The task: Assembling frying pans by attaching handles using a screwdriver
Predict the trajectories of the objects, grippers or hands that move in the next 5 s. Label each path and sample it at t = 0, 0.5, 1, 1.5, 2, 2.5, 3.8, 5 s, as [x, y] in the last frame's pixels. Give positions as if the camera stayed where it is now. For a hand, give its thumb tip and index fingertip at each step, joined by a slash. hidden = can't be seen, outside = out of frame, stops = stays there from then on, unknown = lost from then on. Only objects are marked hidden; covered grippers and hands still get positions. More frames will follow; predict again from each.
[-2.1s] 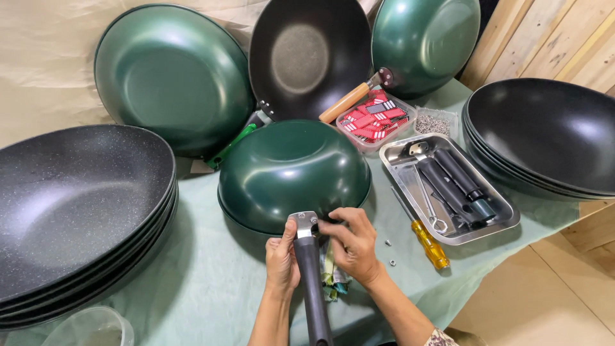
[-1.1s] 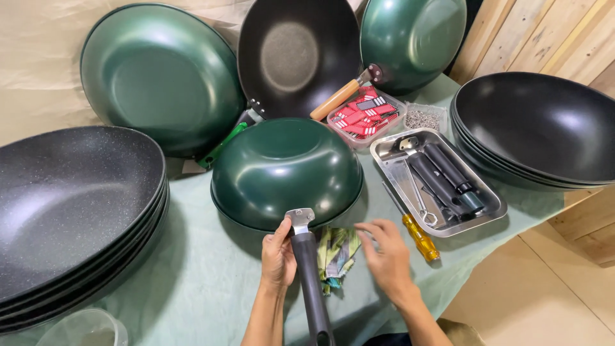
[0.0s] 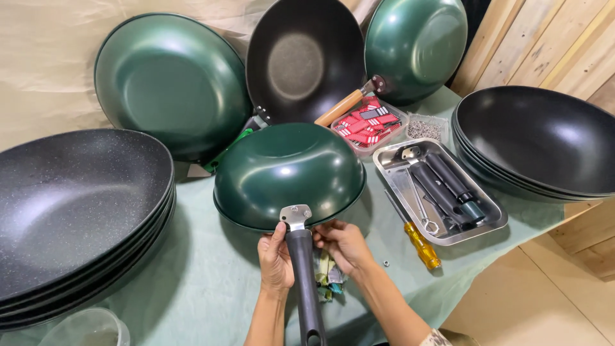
small silver nut: [385, 263] [385, 263] [385, 263] [385, 263] hidden hidden hidden [307, 213]
left hand: [281, 225]/[294, 226] [286, 225]/[294, 226] [290, 226]/[300, 228] [293, 225]/[303, 232] [289, 225]/[295, 237] [290, 226]/[296, 235] [287, 225]/[288, 240] [288, 226]/[295, 235]
right hand: [316, 230]/[316, 229] [302, 222]/[303, 211] [332, 237]/[333, 229] [322, 220]/[323, 213] [359, 227]/[353, 217] [386, 263]/[387, 259] [291, 218]/[301, 222] [322, 217]/[319, 225]

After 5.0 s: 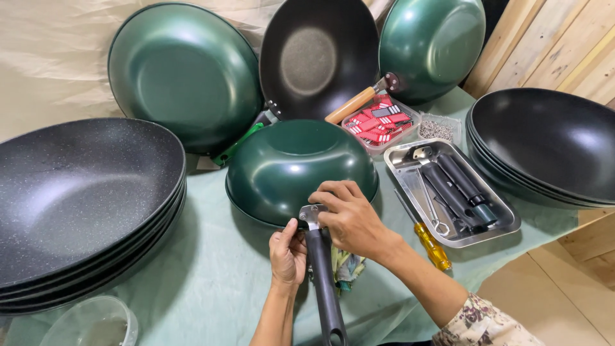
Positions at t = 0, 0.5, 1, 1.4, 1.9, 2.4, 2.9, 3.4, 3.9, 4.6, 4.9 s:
green frying pan with black interior and dark handle: [302, 172] [303, 172] [303, 172] [302, 172] [302, 173] [301, 174] [300, 174] [302, 176] [305, 181] [319, 183] [326, 169]
green patterned cloth: [346, 266] [346, 266] [346, 266] [346, 266] [355, 245] [391, 202] [407, 214] stops
left hand: [294, 220]/[301, 230] [296, 220]/[304, 229] [295, 220]/[306, 225] [293, 220]/[301, 229] [291, 221]/[294, 235] [290, 221]/[298, 229] [283, 222]/[290, 229] [283, 221]/[291, 230] [257, 232]/[270, 227] [255, 223]/[254, 194] [287, 200]/[264, 167]
right hand: [329, 212]/[326, 220] [332, 214]/[322, 221] [307, 208]/[306, 216] [326, 215]/[314, 213] [321, 282]/[318, 255] [389, 231]/[384, 215] [367, 203]/[371, 190] [371, 172]/[373, 157] [367, 182]/[376, 158] [374, 179]/[389, 154] [370, 177]/[394, 155]

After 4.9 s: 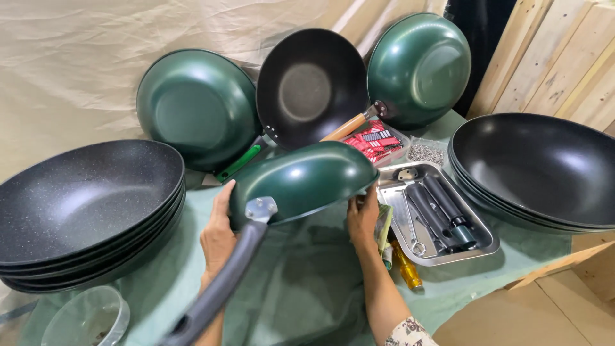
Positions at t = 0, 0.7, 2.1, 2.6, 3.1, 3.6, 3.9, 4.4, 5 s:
green frying pan with black interior and dark handle: [303, 185] [301, 177] [293, 188] [292, 193] [286, 197] [305, 208] [308, 204] [309, 199] [304, 208]
left hand: [256, 210]/[234, 179] [249, 233]/[233, 201] [254, 231]/[244, 210] [260, 249]/[256, 238] [242, 244]/[242, 226] [240, 227]/[247, 219] [243, 213]/[251, 207] [244, 207]/[249, 203] [133, 259]/[144, 274]
right hand: [354, 196]/[377, 175] [361, 198]/[375, 176] [368, 196]/[376, 179] [369, 196]/[373, 181] [367, 200]/[369, 202] [382, 238]/[392, 218] [379, 236]/[379, 214] [381, 227]/[394, 210] [289, 217]/[290, 200]

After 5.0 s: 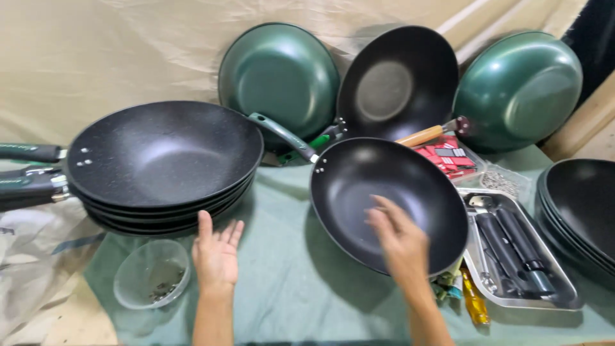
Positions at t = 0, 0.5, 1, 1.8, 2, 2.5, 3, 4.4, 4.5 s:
green frying pan with black interior and dark handle: [388, 205] [388, 205] [388, 205] [388, 205] [388, 205] [388, 213] [397, 211] [360, 216] [361, 216]
yellow-handled screwdriver: [471, 289] [471, 289] [471, 289] [471, 289] [471, 289] [471, 289] [471, 289] [471, 289] [475, 306]
stack of speckled black pans: [164, 165] [171, 169] [166, 163] [161, 158] [161, 158] [152, 162] stops
left hand: [202, 217]/[207, 235] [161, 202]/[156, 217] [153, 191]/[151, 207] [148, 185]/[149, 202] [147, 186]/[147, 203] [226, 207]/[212, 223] [286, 232]/[281, 224] [292, 235]/[284, 235] [292, 230]/[289, 231]
right hand: [375, 215]/[375, 198] [235, 175]/[251, 164] [227, 174]/[239, 160] [215, 164]/[241, 159] [226, 167]/[252, 163] [321, 226]/[320, 212] [326, 232]/[323, 229] [481, 320]/[478, 310] [478, 332]/[482, 316]

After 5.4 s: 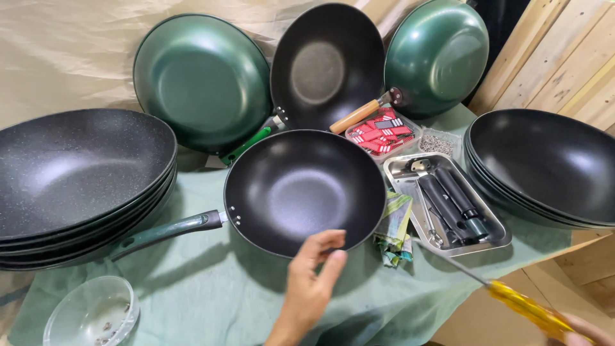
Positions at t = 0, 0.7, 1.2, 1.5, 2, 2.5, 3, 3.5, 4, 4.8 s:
green frying pan with black interior and dark handle: [306, 193] [306, 193] [306, 193] [304, 193] [300, 189] [298, 187] stops
yellow-handled screwdriver: [509, 297] [312, 197] [290, 180] [292, 182] [292, 181] [293, 182] stops
left hand: [341, 254]/[343, 234] [270, 210]/[267, 198] [219, 243]/[223, 229] [228, 220]/[220, 206] [232, 230]/[221, 203] [225, 213]/[215, 200] [224, 213]/[216, 200] [226, 210]/[216, 199] stops
right hand: [521, 315]/[510, 294] [345, 186]/[339, 182] [308, 163]/[304, 162] [310, 164]/[306, 163] [310, 163]/[306, 162] [313, 165]/[308, 165] [316, 175]/[308, 158] [313, 172]/[312, 160] [315, 168]/[313, 162] [316, 166]/[316, 168]

